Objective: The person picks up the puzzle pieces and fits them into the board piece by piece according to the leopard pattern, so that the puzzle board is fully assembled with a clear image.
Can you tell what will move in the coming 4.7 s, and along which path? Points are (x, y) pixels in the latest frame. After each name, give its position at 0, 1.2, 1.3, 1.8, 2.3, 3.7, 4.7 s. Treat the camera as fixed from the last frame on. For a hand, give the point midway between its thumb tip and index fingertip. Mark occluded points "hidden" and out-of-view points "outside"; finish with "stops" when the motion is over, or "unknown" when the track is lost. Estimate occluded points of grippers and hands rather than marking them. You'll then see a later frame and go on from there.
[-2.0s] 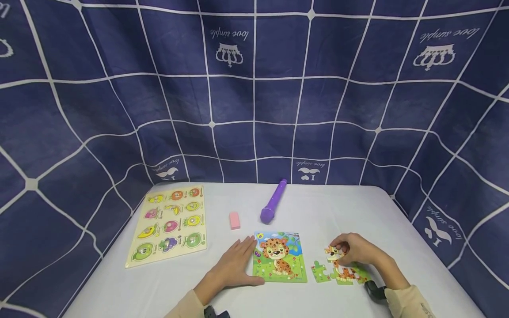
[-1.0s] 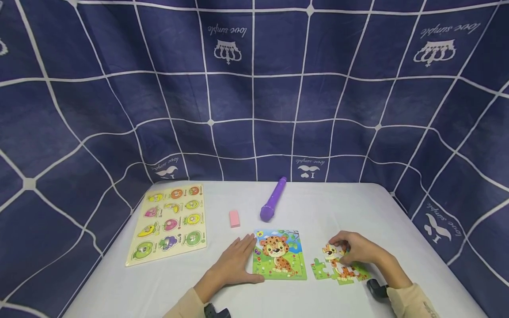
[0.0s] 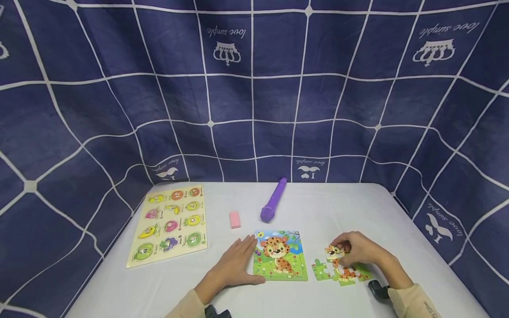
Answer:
leopard face puzzle piece: (335, 253) (317, 248) (312, 248) (280, 249) stops
right hand: (336, 259) (319, 254) (312, 253) (287, 254) (280, 256) (278, 257) (287, 255)

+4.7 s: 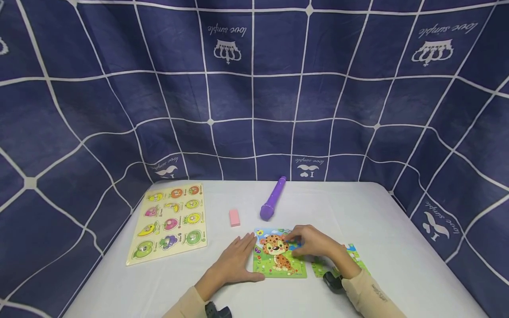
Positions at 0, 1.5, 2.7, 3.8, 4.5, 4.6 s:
right hand: (287, 252) (348, 254) (351, 255) (356, 257) stops

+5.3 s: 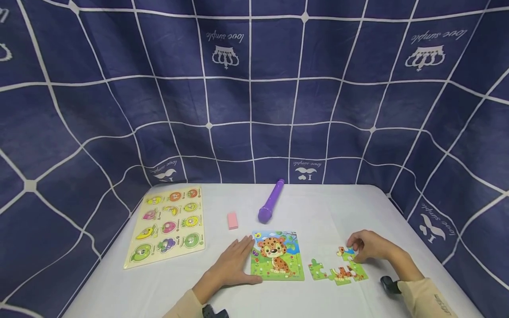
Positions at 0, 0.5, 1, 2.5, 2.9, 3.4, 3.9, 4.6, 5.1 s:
blue and green puzzle piece: (347, 253) (347, 252) (348, 252) (328, 245) (309, 246) (292, 250) stops
right hand: (353, 260) (353, 260) (354, 260) (332, 253) (312, 252) (293, 256) stops

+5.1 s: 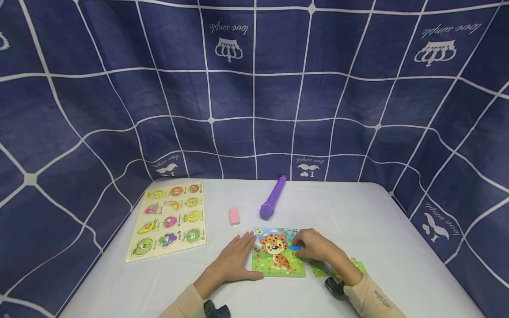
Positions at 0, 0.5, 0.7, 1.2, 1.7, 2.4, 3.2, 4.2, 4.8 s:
green corner puzzle piece: (319, 269) (319, 269) (319, 269) (319, 269) (319, 269) (318, 267) (318, 267) (317, 259) (305, 252)
right hand: (292, 255) (292, 256) (293, 255) (303, 248) (312, 256) (317, 272) (320, 275) (318, 266) (306, 256)

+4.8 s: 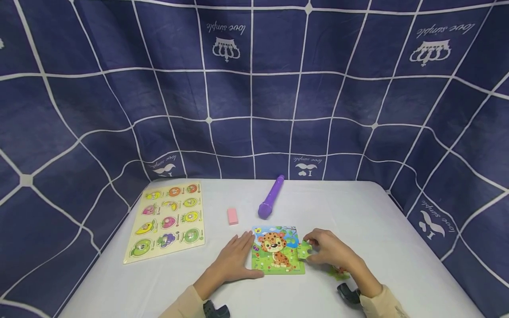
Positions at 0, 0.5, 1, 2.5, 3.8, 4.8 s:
green corner puzzle piece: (304, 251) (278, 255) (267, 260) (261, 261) stops
right hand: (304, 254) (278, 259) (267, 265) (260, 265) (280, 256) (326, 265)

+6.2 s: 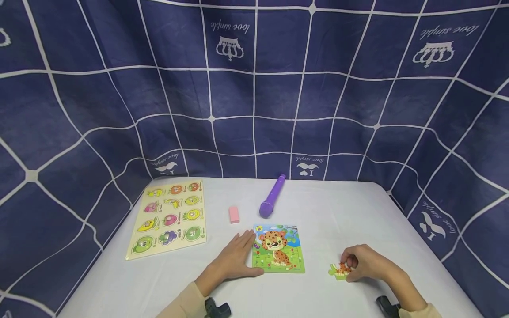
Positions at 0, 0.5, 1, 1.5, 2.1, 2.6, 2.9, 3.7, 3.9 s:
leopard body puzzle piece: (342, 270) (341, 271) (336, 261) (331, 255) (326, 250) (307, 249) (293, 253) (280, 258) (280, 257)
right hand: (346, 279) (345, 280) (340, 269) (335, 263) (331, 257) (312, 255) (296, 259) (280, 266) (280, 266)

